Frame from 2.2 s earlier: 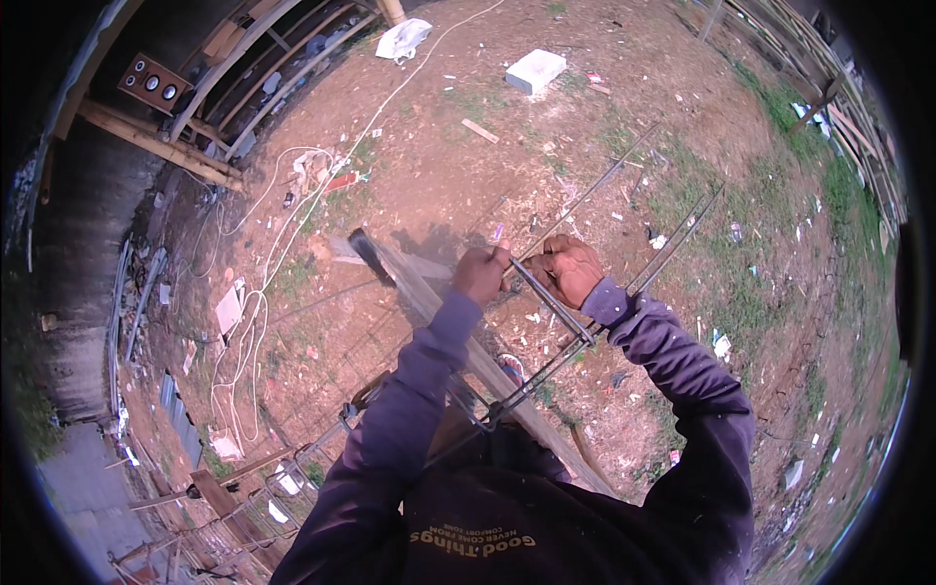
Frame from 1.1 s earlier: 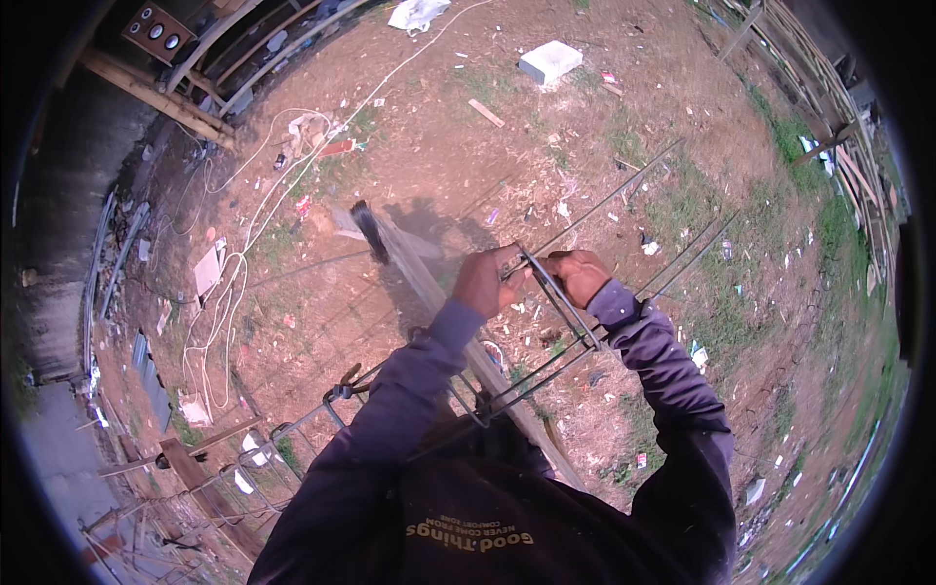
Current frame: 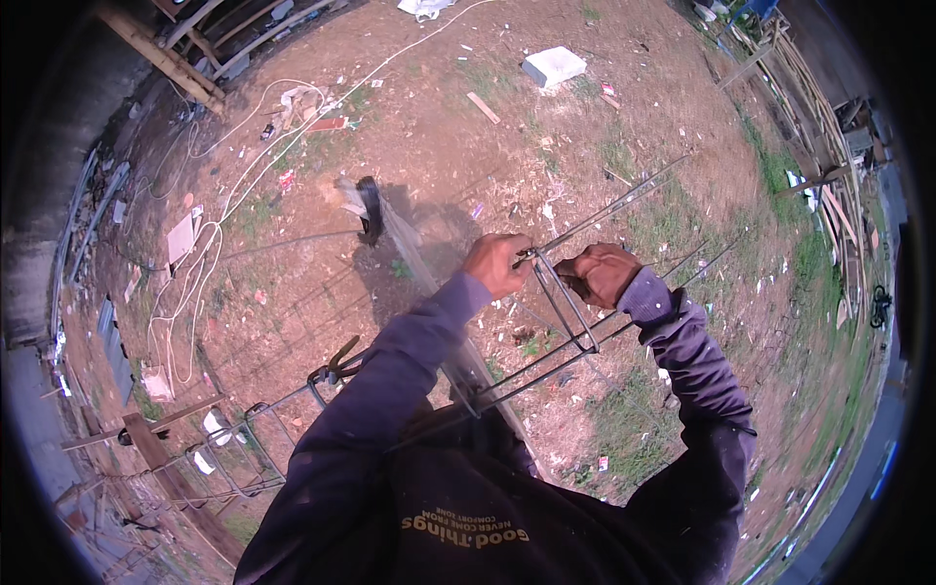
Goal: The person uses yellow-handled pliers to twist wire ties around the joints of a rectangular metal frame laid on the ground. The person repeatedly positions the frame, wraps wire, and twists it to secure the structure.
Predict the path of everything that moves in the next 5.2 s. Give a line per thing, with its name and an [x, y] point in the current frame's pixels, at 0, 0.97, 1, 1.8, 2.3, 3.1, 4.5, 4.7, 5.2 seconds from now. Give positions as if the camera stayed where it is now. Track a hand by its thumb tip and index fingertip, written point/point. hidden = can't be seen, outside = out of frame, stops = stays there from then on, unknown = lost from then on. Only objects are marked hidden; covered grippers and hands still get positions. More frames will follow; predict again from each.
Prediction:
yellow-handled pliers: [341, 363] [341, 363] [341, 363] [341, 363] [341, 363] [368, 386] [514, 167] [503, 160] [539, 159]
thin piece of tie wire: [537, 254] [542, 245] [542, 246] [539, 245] [529, 249] hidden hidden hidden [556, 70]
left hand: [528, 261]/[525, 248] [543, 268]/[536, 252] [543, 267]/[536, 250] [543, 259]/[534, 248] [517, 283]/[504, 241] [371, 461]/[380, 451] [510, 207]/[505, 197] [492, 182]/[483, 177] [595, 103]/[576, 101]
right hand: [578, 289]/[559, 272] [552, 221]/[549, 205] [558, 221]/[553, 206] [541, 245]/[553, 230] [538, 233]/[552, 225] [377, 360]/[334, 379] [517, 172]/[513, 146] [517, 148]/[493, 160] [513, 185]/[517, 167]

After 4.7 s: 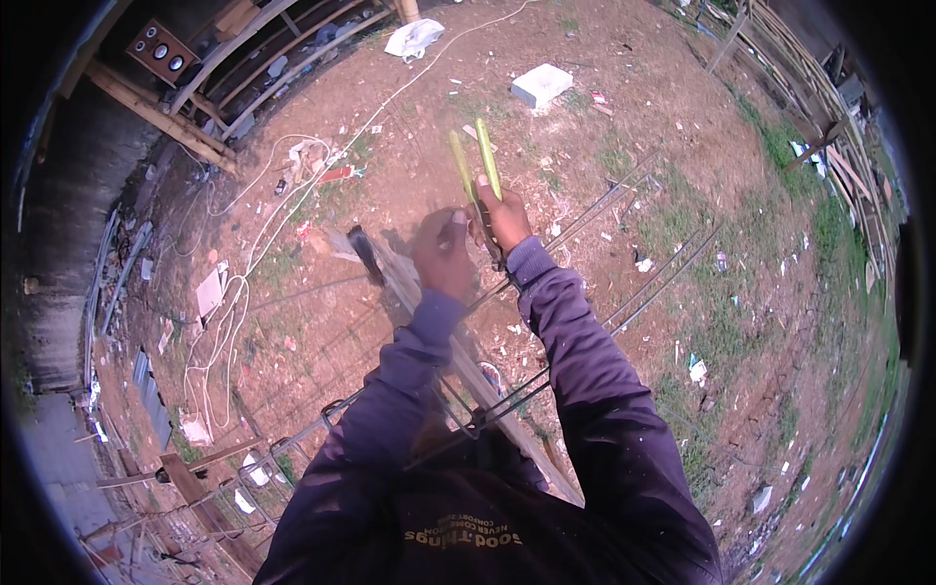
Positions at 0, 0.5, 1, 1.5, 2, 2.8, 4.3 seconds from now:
yellow-handled pliers: [481, 190] [503, 184] [550, 197] [591, 245] [491, 209] [447, 173] [471, 187]
thin piece of tie wire: hidden [490, 97] [558, 146] [630, 197] [473, 133] [468, 131] hidden
left hand: [463, 214]/[455, 211] [531, 119]/[517, 122] [593, 208]/[577, 196] [619, 265]/[610, 241] [543, 197]/[532, 211] [473, 129]/[453, 138] [477, 136]/[469, 149]
right hand: [483, 177]/[466, 192] [474, 214]/[479, 196] [493, 245]/[498, 206] [504, 237]/[522, 203] [466, 260]/[460, 230] [445, 226]/[473, 211] [458, 220]/[470, 201]

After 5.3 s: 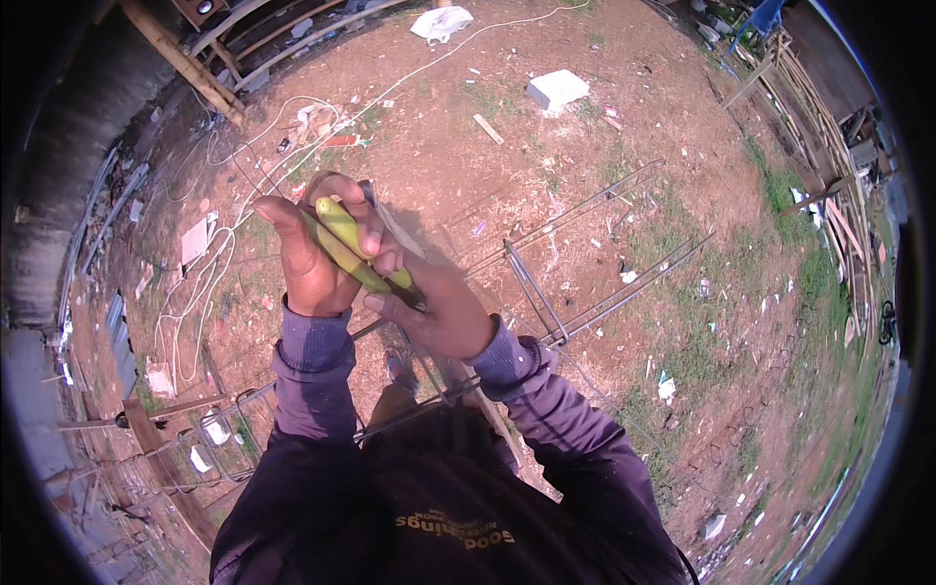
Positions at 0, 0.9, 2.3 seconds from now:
yellow-handled pliers: [366, 259] [270, 456] [176, 499]
left hand: [265, 205]/[348, 198] outside [204, 582]/[211, 578]
right hand: [379, 298]/[394, 276] [289, 460]/[263, 452] [181, 501]/[181, 493]

